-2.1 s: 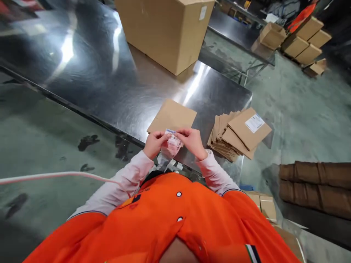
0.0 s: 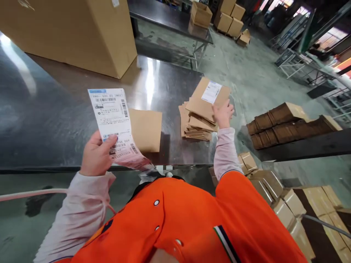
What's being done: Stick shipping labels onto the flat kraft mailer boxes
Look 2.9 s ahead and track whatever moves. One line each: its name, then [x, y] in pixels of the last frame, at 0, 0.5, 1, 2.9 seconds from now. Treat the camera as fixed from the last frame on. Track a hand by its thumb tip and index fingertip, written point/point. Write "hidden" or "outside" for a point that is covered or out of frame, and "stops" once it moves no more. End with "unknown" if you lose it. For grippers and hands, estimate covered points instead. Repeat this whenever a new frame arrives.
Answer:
strip of shipping labels: [115, 128] [136, 156] [137, 145] [134, 134]
left hand: [123, 136]/[116, 130] [135, 146]/[134, 150] [139, 152]/[141, 149] [138, 142]/[133, 140]
right hand: [210, 103]/[218, 102] [135, 151]/[136, 146] [141, 117]/[144, 117] [163, 130]/[165, 120]

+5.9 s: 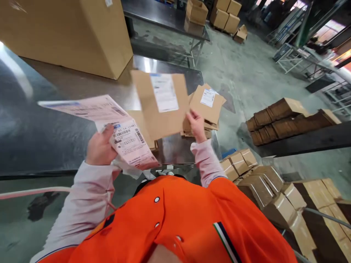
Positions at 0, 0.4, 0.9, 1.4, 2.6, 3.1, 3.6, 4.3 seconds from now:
strip of shipping labels: hidden [135, 136] [143, 154] [136, 145] [128, 134] [110, 130] [136, 156] [138, 144]
flat kraft mailer box: [161, 103] [208, 101] [208, 101] [208, 101] [208, 101] hidden hidden hidden
flat kraft mailer box: [139, 128] [139, 128] [139, 128] [139, 128] [140, 136] [207, 98] [206, 102] [206, 102]
right hand: [187, 111]/[187, 107] [166, 135]/[167, 123] [142, 143]/[143, 143] [134, 119]/[137, 119] [148, 139]/[159, 131] [209, 99]/[217, 95] [135, 150]/[137, 145] [137, 120]/[140, 121]

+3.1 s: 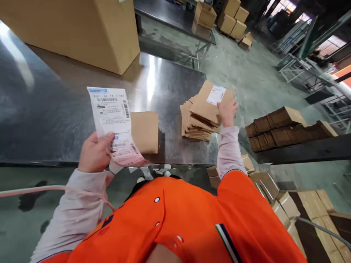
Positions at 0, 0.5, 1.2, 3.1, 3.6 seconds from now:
strip of shipping labels: [114, 126] [137, 154] [140, 142] [147, 141] [140, 148]
left hand: [119, 133]/[115, 130] [135, 143]/[133, 146] [143, 149]/[143, 147] [140, 145]/[137, 145] [139, 141]/[135, 147]
right hand: [214, 103]/[221, 99] [137, 148]/[138, 143] [141, 118]/[143, 119] [137, 147]/[135, 145] [139, 135]/[140, 135]

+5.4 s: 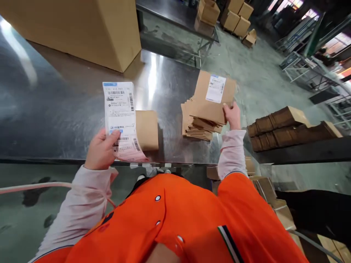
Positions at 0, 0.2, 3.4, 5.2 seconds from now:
strip of shipping labels: [121, 121] [138, 128] [136, 120] [137, 145]
flat kraft mailer box: [140, 130] [140, 130] [215, 98] [211, 104]
left hand: [127, 129]/[122, 127] [141, 140]/[137, 139] [141, 131]/[136, 128] [137, 161]/[138, 158]
right hand: [220, 103]/[224, 102] [162, 134]/[164, 122] [220, 104]/[230, 100] [137, 114]/[141, 105]

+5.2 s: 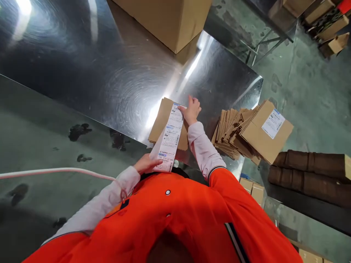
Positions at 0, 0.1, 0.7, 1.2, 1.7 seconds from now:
strip of shipping labels: [169, 139] [158, 159] [163, 149] [168, 140] [173, 154]
flat kraft mailer box: [167, 124] [167, 124] [177, 117] [274, 135] [274, 135]
left hand: [167, 160]/[166, 153] [159, 171]/[156, 164] unknown
right hand: [177, 106]/[184, 97] [166, 113]/[171, 102] [189, 133]/[194, 126] [211, 155]/[228, 128] [175, 147]/[175, 143]

